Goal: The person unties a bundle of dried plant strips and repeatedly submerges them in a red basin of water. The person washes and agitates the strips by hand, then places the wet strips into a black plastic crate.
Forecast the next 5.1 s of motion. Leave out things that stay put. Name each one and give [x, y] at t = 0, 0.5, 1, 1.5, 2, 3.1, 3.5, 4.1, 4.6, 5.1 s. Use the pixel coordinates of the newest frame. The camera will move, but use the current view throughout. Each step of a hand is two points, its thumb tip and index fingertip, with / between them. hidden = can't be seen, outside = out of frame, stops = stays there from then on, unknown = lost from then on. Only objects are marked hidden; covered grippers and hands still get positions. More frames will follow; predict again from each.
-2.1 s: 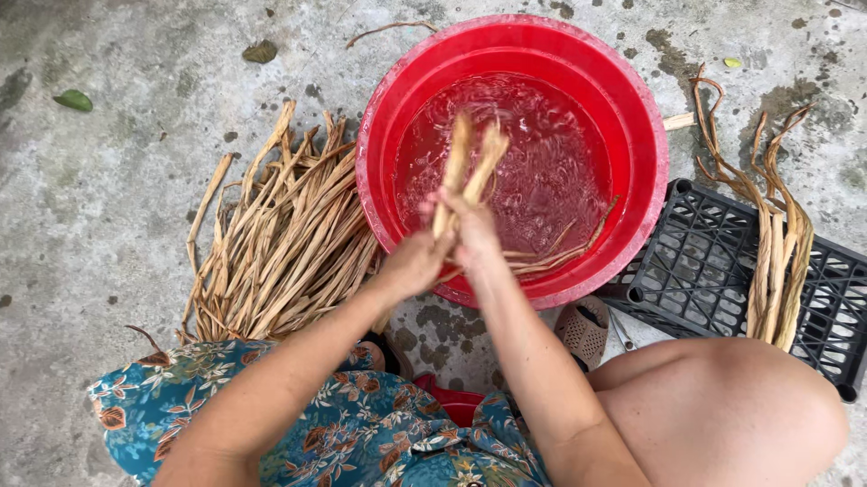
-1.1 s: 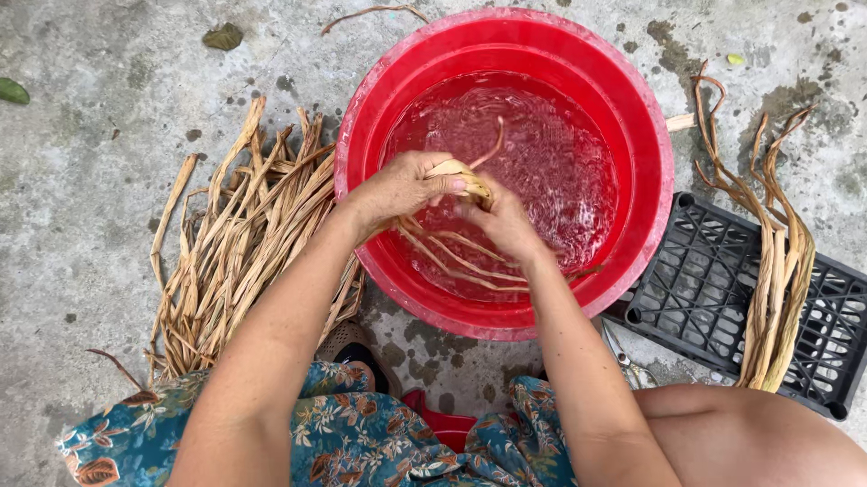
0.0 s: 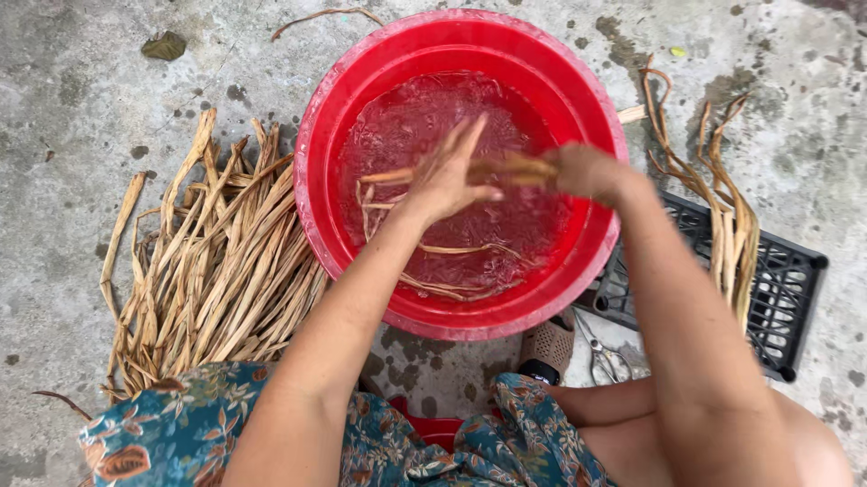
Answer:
bunch of dried plant strips: [501, 170] [551, 40] outside [738, 280] hidden hidden hidden hidden hidden hidden
bunch of dried plant strips: hidden hidden hidden hidden hidden [247, 243] [191, 202] [77, 145] [297, 155] [499, 97]
left hand: [498, 198]/[482, 116] [445, 123]/[445, 118] [530, 7]/outside [348, 108]/[344, 66] [216, 172]/[197, 142] [249, 277]/[232, 263] [188, 230]/[173, 227] [61, 173]/[55, 166] [260, 168]/[253, 153] [474, 62]/[468, 27]

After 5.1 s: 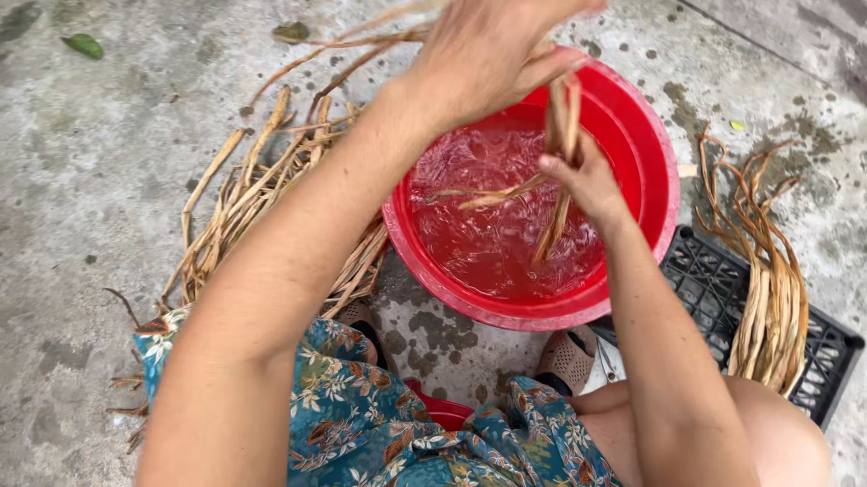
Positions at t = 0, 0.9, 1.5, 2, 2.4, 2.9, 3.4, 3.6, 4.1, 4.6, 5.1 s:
bunch of dried plant strips: [561, 129] [515, 134] [498, 136] [491, 150] [509, 154] [514, 156] [511, 156] [500, 157] [512, 159] stops
left hand: [549, 88]/[550, 58] [515, 237]/[509, 242] [489, 194]/[507, 208] [499, 219]/[481, 222] [513, 234]/[509, 245] [490, 225]/[493, 235] [489, 221]/[502, 222] [489, 211]/[501, 215] [507, 228]/[504, 234] [497, 243]/[493, 249] [507, 243]/[504, 234]
right hand: [549, 161]/[567, 139] [521, 216]/[515, 222] [498, 214]/[492, 211] [512, 236]/[513, 234] [509, 245]/[508, 241] [514, 244]/[516, 243] [505, 247]/[503, 244] [492, 262]/[491, 256] [496, 253]/[495, 248] [505, 250]/[509, 252] [506, 245]/[502, 239]

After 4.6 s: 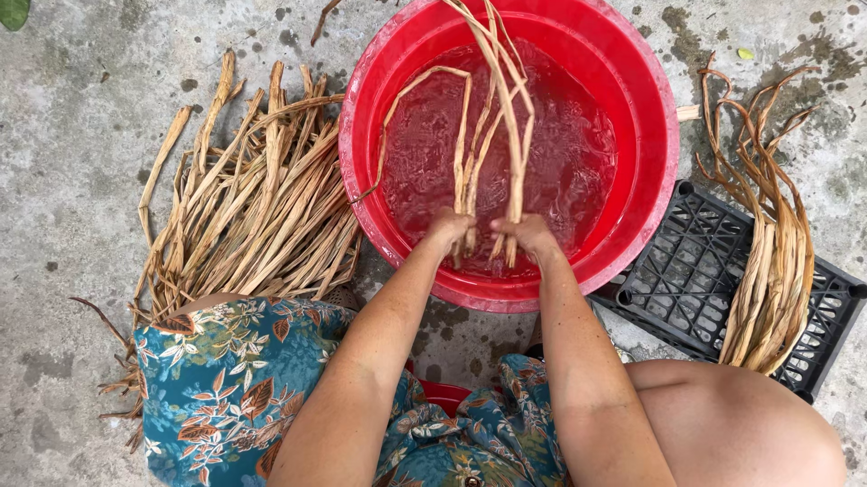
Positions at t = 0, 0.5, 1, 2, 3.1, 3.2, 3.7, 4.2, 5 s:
bunch of dried plant strips: [496, 122] [492, 116] [508, 116] [458, 164] [411, 151] [411, 143] [411, 114] [440, 140] [436, 186]
left hand: [481, 218]/[478, 224] [491, 219]/[488, 207] [495, 265]/[483, 257] [429, 191]/[412, 211] [239, 145]/[246, 144] [214, 129]/[226, 133] [324, 145]/[336, 141] [424, 191]/[415, 207] [327, 206]/[335, 207]
right hand: [490, 224]/[495, 225] [491, 220]/[488, 212] [499, 186]/[493, 189] [426, 157]/[417, 164] [561, 153]/[557, 151] [560, 146]/[553, 144] [508, 163]/[515, 160] [424, 140]/[411, 153] [586, 152]/[582, 155]

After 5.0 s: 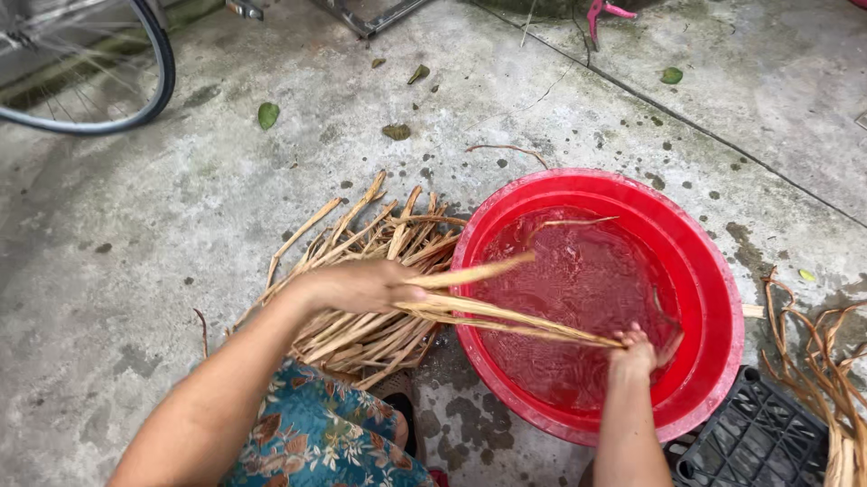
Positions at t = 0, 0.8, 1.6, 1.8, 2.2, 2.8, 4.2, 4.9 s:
bunch of dried plant strips: [508, 314] [553, 314] [524, 256] [529, 269] [521, 303] [524, 254] [546, 273] [534, 251]
left hand: [432, 298]/[432, 303] [475, 356]/[470, 353] [490, 285]/[495, 284] [490, 341]/[494, 338] [412, 282]/[418, 293] [473, 303]/[476, 292] [462, 362]/[459, 352] [436, 251]/[430, 268]
right hand: [649, 328]/[644, 330] [558, 295]/[555, 290] [508, 275]/[493, 277] [509, 290]/[509, 282] [630, 336]/[621, 335] [517, 282]/[499, 284] [486, 300]/[473, 299] [701, 339]/[683, 334]

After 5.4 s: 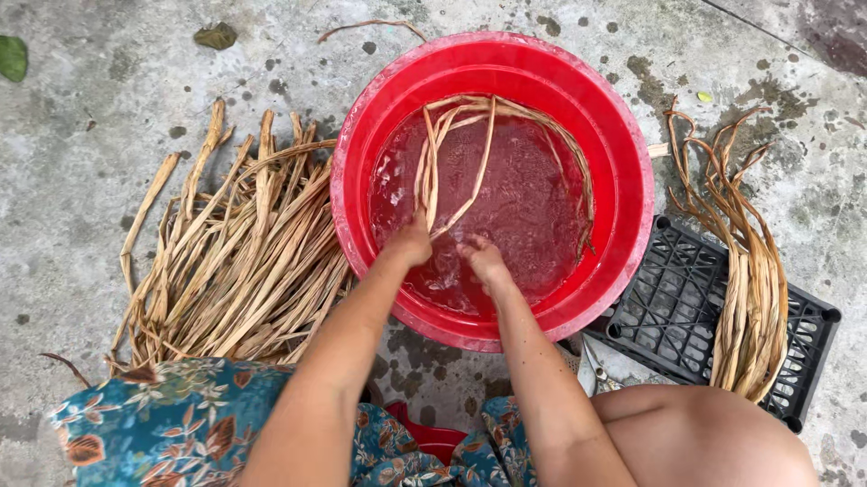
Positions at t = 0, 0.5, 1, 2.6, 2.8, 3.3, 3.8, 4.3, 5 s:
bunch of dried plant strips: [454, 122] [464, 131] [471, 136] outside [743, 306] [757, 302] hidden hidden hidden
left hand: [423, 243]/[418, 207] [459, 257]/[442, 211] [477, 284]/[470, 264] [773, 97]/[762, 72] [642, 159]/[636, 121] [290, 102]/[285, 76] [193, 199]/[188, 175] [257, 253]/[228, 218] [237, 225]/[231, 222]
right hand: [462, 243]/[467, 238] [460, 239]/[454, 241] [462, 241]/[457, 250] outside [724, 388]/[739, 376] [771, 346]/[790, 329] [610, 260]/[599, 219] [596, 234]/[590, 200] [584, 233]/[582, 200]

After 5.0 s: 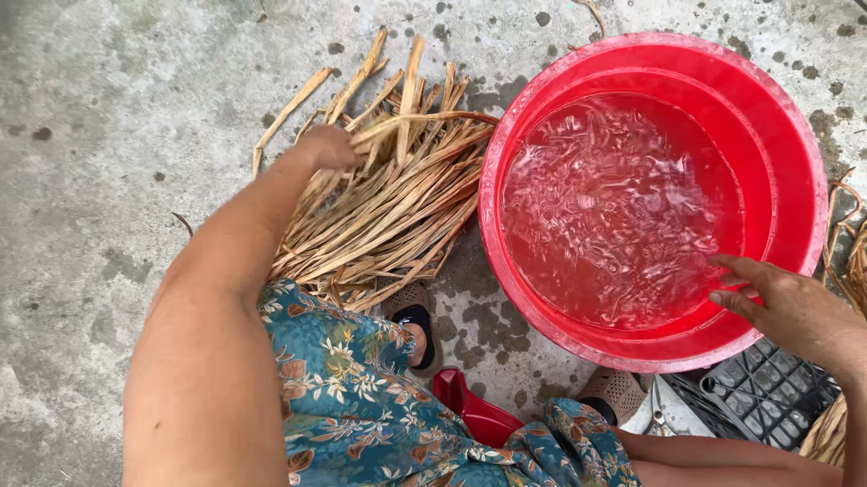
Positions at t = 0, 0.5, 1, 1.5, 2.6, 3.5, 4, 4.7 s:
bunch of dried plant strips: [368, 135] [403, 36] [619, 245] [610, 234] [636, 133] [604, 152] [617, 149] [622, 156]
left hand: [354, 165]/[347, 161] [406, 67]/[405, 50] [581, 286]/[596, 260] [551, 258]/[567, 239] [531, 235]/[536, 211] [556, 206]/[553, 208] [548, 196]/[544, 210] [568, 208]/[539, 192]
right hand: [716, 296]/[721, 260] [712, 276]/[724, 228] [618, 267]/[635, 200] [618, 255]/[630, 242] [647, 230]/[661, 222] [639, 243]/[636, 245] [629, 231]/[625, 235] [605, 240]/[604, 240]

